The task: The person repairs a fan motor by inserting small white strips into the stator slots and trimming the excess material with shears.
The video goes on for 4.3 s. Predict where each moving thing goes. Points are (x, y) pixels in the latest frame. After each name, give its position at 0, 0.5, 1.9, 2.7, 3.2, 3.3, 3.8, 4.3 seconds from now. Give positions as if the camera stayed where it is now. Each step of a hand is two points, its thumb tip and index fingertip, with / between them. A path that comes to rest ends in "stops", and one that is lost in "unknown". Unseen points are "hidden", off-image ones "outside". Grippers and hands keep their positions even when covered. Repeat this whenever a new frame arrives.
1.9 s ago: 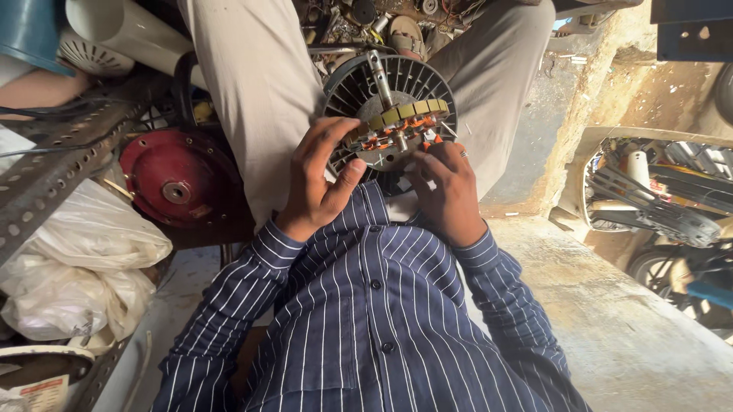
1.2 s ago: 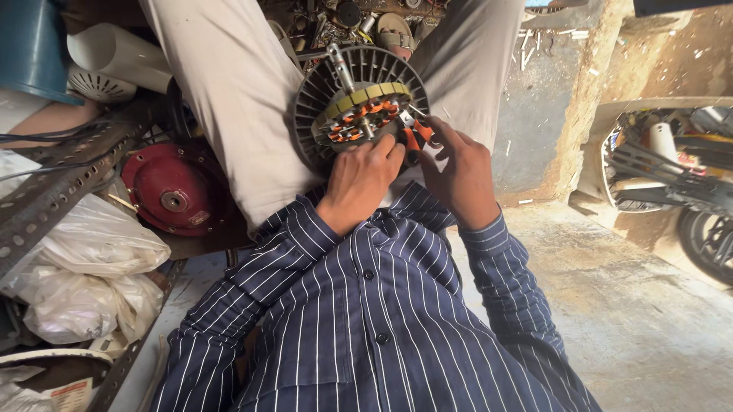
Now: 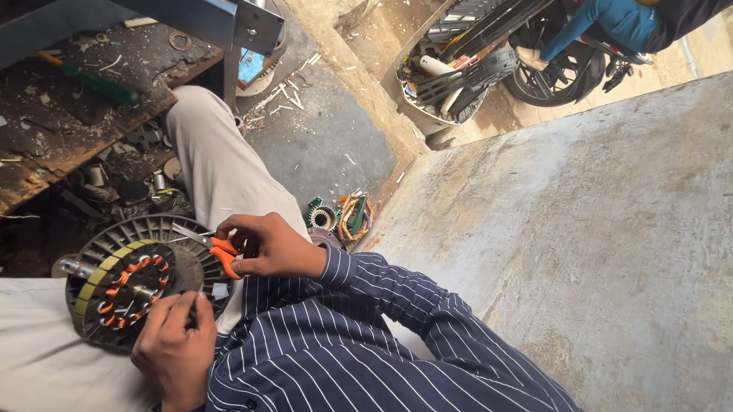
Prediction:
orange-handled scissors: (215, 246) (262, 224) (246, 293) (252, 289) (262, 276) (262, 279) (269, 276) (253, 203)
small white insulation strip: hidden hidden (180, 290) (189, 292) (196, 286) (196, 288) (203, 287) (198, 293)
left hand: (201, 298)/(194, 295) (209, 271)/(201, 279) (170, 295)/(189, 292) (177, 298)/(198, 292) (189, 293)/(191, 286) (196, 294)/(196, 287) (205, 292)/(207, 288) (198, 296)/(204, 296)
right hand: (231, 271)/(222, 237) (266, 245)/(250, 218) (250, 327)/(223, 298) (260, 318)/(232, 298) (272, 306)/(250, 281) (272, 306)/(245, 279) (286, 298)/(256, 272) (260, 230)/(258, 199)

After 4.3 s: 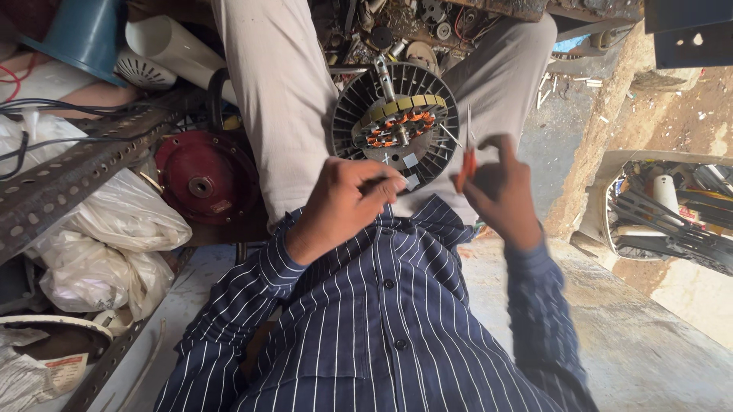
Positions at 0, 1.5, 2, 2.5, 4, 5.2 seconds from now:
orange-handled scissors: (468, 158) (436, 143) stops
small white insulation strip: (403, 183) (416, 194) (413, 190) (421, 189) (416, 172) hidden
left hand: (405, 186)/(401, 189) (413, 191)/(406, 189) (411, 187)/(409, 191) (413, 188)/(409, 182) (412, 154)/(411, 146) (389, 138)/(388, 122)
right hand: (453, 181)/(475, 159) (426, 193)/(420, 188) (417, 197)/(418, 189) (431, 193)/(430, 189) (430, 182)/(438, 174) (408, 138)/(418, 132)

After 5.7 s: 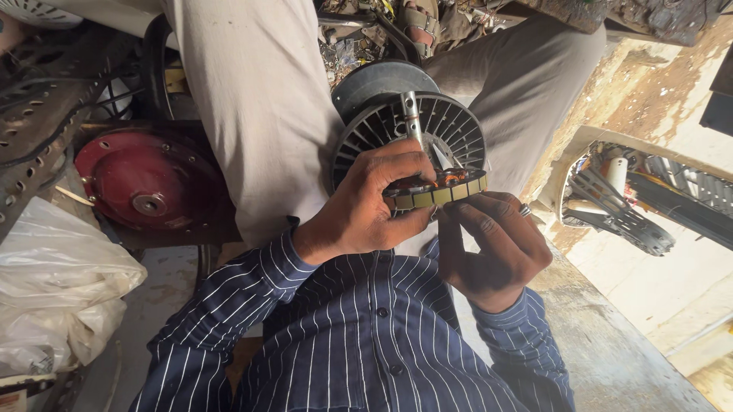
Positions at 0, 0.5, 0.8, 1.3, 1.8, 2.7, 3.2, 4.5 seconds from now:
fan motor stator with shaft: (435, 189) (434, 188) (436, 186) (433, 185) (434, 172) (447, 194) stops
orange-handled scissors: (442, 158) (442, 158) (442, 158) (442, 158) (442, 158) (442, 158) hidden (471, 178)
left hand: (430, 205)/(430, 184) (436, 213)/(431, 184) (426, 208)/(431, 166) (436, 211)/(428, 174) (435, 197)/(432, 172) (381, 242)/(366, 211) (423, 247)/(420, 240) (423, 256)/(422, 243)
right hand: (446, 202)/(456, 202) (451, 202)/(450, 198) (446, 201)/(448, 198) (453, 206)/(479, 199) (447, 205)/(487, 188) (438, 208)/(440, 197) (435, 211)/(438, 196) (468, 200)/(483, 186)

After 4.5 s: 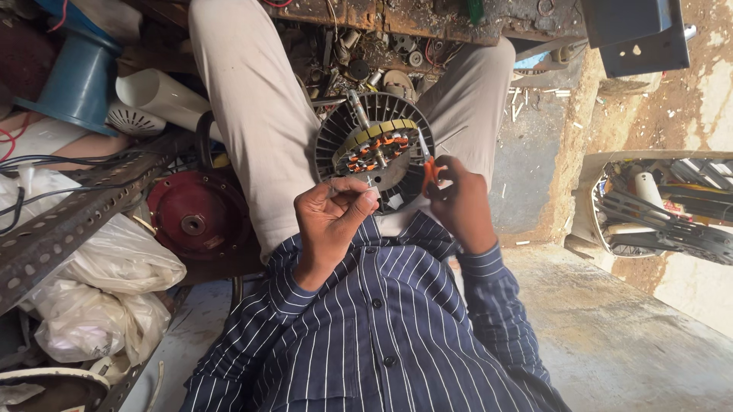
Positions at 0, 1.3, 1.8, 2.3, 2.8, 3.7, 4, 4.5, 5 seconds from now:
orange-handled scissors: (428, 167) (413, 241) (415, 240) (413, 243) (442, 181) (416, 173) stops
small white insulation strip: (373, 192) (401, 202) (397, 202) (395, 206) (384, 199) (404, 217) stops
left hand: (371, 196)/(369, 187) (395, 207)/(395, 198) (391, 199)/(397, 186) (394, 205)/(380, 183) (387, 204)/(383, 188) (396, 214)/(382, 193) (399, 216)/(380, 191) (393, 213)/(387, 195) (401, 219)/(398, 216)
right hand: (428, 181)/(435, 167) (401, 268)/(401, 236) (403, 264)/(406, 238) (403, 271)/(405, 239) (428, 200)/(440, 171) (417, 214)/(410, 209) (410, 220)/(408, 214) (401, 222)/(408, 213) (406, 216)/(408, 203)

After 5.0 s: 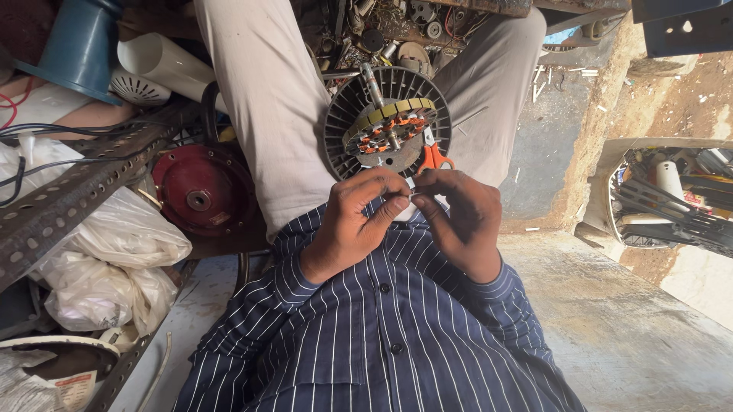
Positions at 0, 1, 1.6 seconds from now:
small white insulation strip: (411, 196) (416, 202) (425, 158)
left hand: (410, 200)/(407, 197) (409, 196)/(407, 195) (374, 154)/(363, 121)
right hand: (416, 197)/(418, 183) (420, 201)/(421, 196) (428, 161)/(432, 158)

